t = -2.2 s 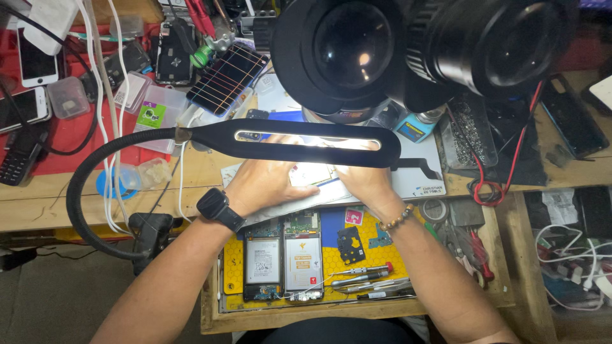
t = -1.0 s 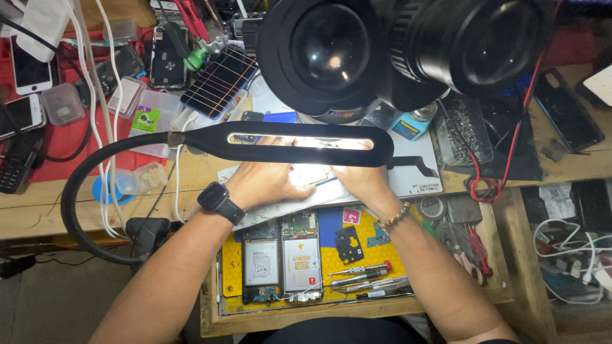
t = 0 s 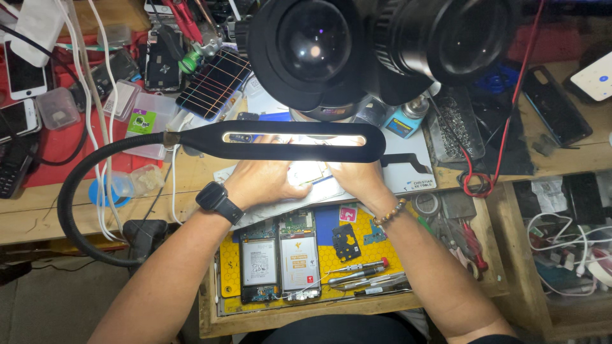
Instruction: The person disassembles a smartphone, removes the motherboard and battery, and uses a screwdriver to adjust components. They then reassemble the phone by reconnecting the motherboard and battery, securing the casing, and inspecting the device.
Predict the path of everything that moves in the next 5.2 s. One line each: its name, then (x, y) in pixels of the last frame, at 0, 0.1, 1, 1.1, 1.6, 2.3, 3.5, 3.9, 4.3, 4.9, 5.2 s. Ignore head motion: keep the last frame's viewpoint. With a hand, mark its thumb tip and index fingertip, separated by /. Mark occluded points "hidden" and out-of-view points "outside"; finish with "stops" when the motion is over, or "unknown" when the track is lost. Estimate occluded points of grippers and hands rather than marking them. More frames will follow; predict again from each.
left hand: (308, 186)/(303, 142) (307, 187)/(303, 142) (307, 187)/(303, 141) (306, 187)/(304, 141) (307, 187)/(305, 138) (306, 184)/(306, 136) (306, 185)/(309, 144) (307, 183)/(311, 151) (307, 184)/(311, 147) stops
right hand: (323, 152)/(324, 145) (324, 153)/(324, 145) (332, 159)/(328, 148) (331, 163)/(326, 152) (337, 158)/(330, 153) (336, 154)/(328, 145) (344, 166)/(338, 154) stops

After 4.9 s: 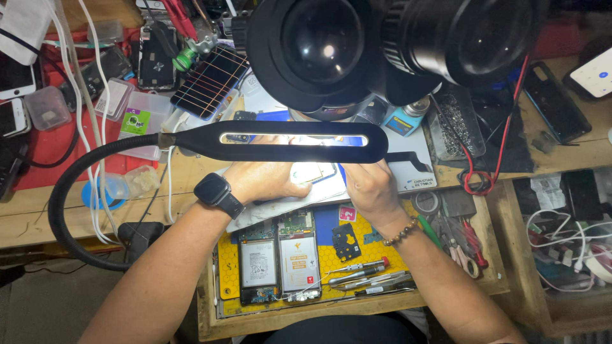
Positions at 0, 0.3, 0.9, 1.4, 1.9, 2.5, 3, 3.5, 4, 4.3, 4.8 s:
opened smartphone with yellow-edged battery: (303, 170) (303, 171) (302, 171) (305, 168) (307, 164) (306, 165) (304, 163) (270, 173) stops
black motherboard cover with camera lens: (236, 136) (236, 136) (236, 136) (236, 136) hidden hidden hidden hidden hidden (245, 144) (249, 182)
left hand: (306, 186)/(306, 144) (305, 186)/(305, 145) (305, 186)/(307, 143) (317, 185)/(310, 145) (316, 185)/(303, 150) (311, 191)/(293, 149) (316, 184)/(291, 152) (227, 188)/(218, 192) (245, 223)/(237, 213) (243, 216)/(237, 204) (251, 213)/(224, 175)
right hand: (345, 163)/(334, 152) (346, 164)/(334, 153) (350, 164)/(332, 152) (345, 160)/(334, 153) (364, 220)/(359, 211) (400, 259)/(391, 256) (383, 256)/(380, 246) (262, 166)/(260, 148) (230, 141)/(224, 116) (251, 154)/(255, 132) (271, 193)/(252, 150)

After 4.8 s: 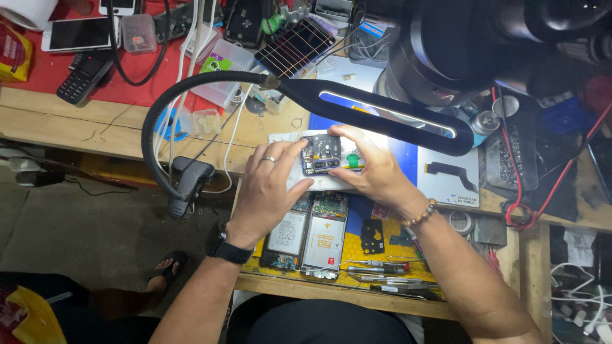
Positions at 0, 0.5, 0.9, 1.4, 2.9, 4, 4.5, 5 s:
opened smartphone with yellow-edged battery: (342, 155) (342, 156) (341, 156) (340, 157) (342, 173) (351, 251) (350, 266) (350, 271)
black motherboard cover with camera lens: (321, 154) (320, 154) (318, 155) (318, 156) (326, 155) (354, 223) (353, 235) (353, 239)
left hand: (310, 184)/(303, 140) (311, 186)/(302, 139) (312, 187)/(304, 152) (311, 187)/(309, 161) (322, 171)/(313, 151) (356, 213)/(353, 205) (354, 225)/(349, 218) (359, 237)/(355, 223)
right hand: (331, 173)/(334, 127) (333, 175)/(331, 129) (325, 175)/(322, 131) (324, 173)/(321, 133) (330, 192)/(341, 151) (370, 212)/(365, 208) (367, 226)/(364, 224) (372, 230)/(368, 230)

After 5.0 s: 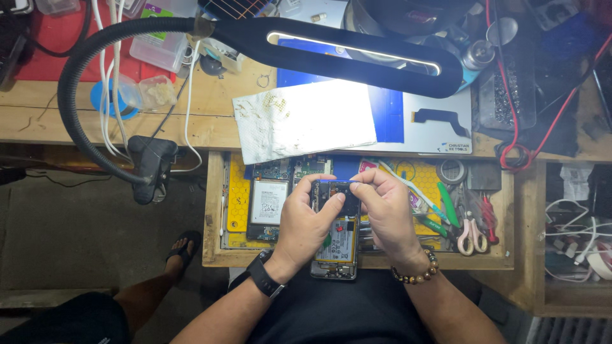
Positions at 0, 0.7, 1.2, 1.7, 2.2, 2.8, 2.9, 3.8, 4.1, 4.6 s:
opened smartphone with yellow-edged battery: (336, 230) (331, 221) (330, 224) (332, 233) (335, 237) (335, 240) stops
left hand: (342, 195)/(336, 180) (329, 212)/(319, 161) (325, 214)/(322, 166) (328, 220)/(325, 172) (330, 225)/(328, 174) (323, 228)/(327, 178) (325, 228)/(329, 177) (323, 217)/(333, 184) (326, 203)/(334, 189) (332, 215)/(332, 193)
right hand: (355, 184)/(352, 184) (342, 206)/(346, 178) (339, 210)/(341, 179) (335, 217)/(337, 188) (335, 216)/(339, 189) (333, 219)/(339, 189) (333, 218)/(340, 188) (333, 216)/(338, 203) (328, 219)/(333, 208) (337, 225)/(342, 212)

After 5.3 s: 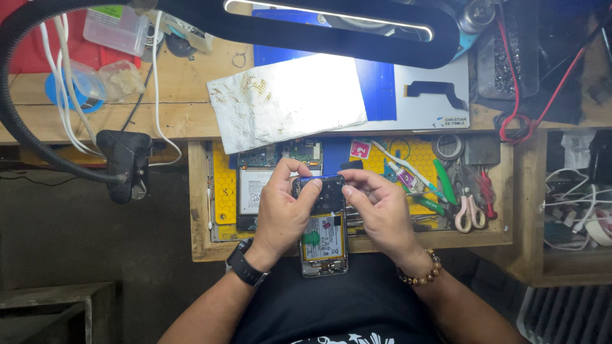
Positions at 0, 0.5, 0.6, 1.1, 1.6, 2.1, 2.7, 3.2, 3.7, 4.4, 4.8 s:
opened smartphone with yellow-edged battery: (322, 226) (322, 223) (320, 224) (321, 215) (310, 212) (305, 208) (270, 190) (261, 190) (264, 192) (265, 201) (262, 204)
black motherboard cover with camera lens: (321, 195) (320, 188) (318, 187) (322, 179) (316, 177) (309, 172) (268, 155) (258, 154) (263, 156) (262, 163) (260, 167)
red-capped precision screwdriver: hidden hidden hidden hidden hidden hidden (365, 203) (365, 203) (396, 207) (355, 110) (290, 42)
metal tweezers: (413, 194) (413, 194) (413, 194) (413, 194) (413, 194) (413, 194) (413, 194) (411, 182) (376, 186) (376, 186) hidden
left hand: (320, 181)/(312, 176) (320, 175)/(311, 167) (320, 174)/(312, 164) (327, 192)/(315, 153) (317, 190)/(309, 151) (315, 187)/(303, 149) (277, 165)/(259, 131) (268, 165)/(248, 131) (273, 167)/(254, 134) (271, 176)/(252, 140) (268, 180)/(258, 145)
right hand: (346, 189)/(341, 174) (336, 176)/(334, 181) (336, 173)/(335, 179) (342, 167)/(340, 172) (332, 165)/(328, 174) (321, 166)/(319, 169) (434, 161)/(434, 159) (392, 208)/(387, 195) (410, 215)/(411, 206) (343, 114)/(363, 89) (275, 47)/(286, 35)

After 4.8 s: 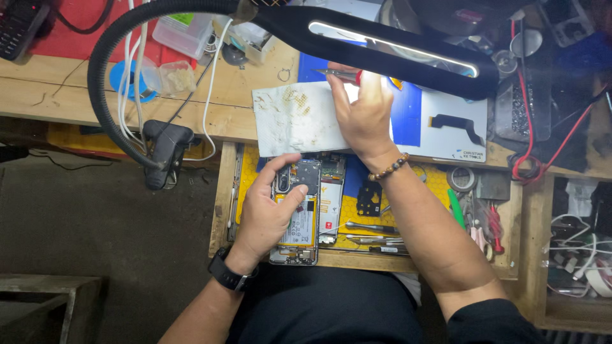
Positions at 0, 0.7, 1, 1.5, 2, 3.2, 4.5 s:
opened smartphone with yellow-edged battery: (296, 211) (299, 207) (307, 206) (309, 206) (308, 205) (307, 204) (327, 174)
black motherboard cover with camera lens: (299, 177) (300, 173) (308, 171) (311, 172) (310, 171) (309, 171) (322, 139)
red-capped precision screwdriver: (344, 75) (369, 128) (367, 157) (360, 165) (359, 166) (361, 169) (337, 131)
left hand: (305, 190)/(300, 158) (308, 183)/(308, 160) (317, 182)/(318, 158) (322, 182)/(322, 158) (320, 182)/(321, 158) (318, 181)/(318, 158) (334, 149)/(333, 124)
right hand: (329, 77)/(341, 68) (359, 130)/(384, 115) (357, 162)/(378, 143) (352, 170)/(372, 153) (350, 170)/(370, 152) (348, 176)/(370, 158) (330, 139)/(334, 107)

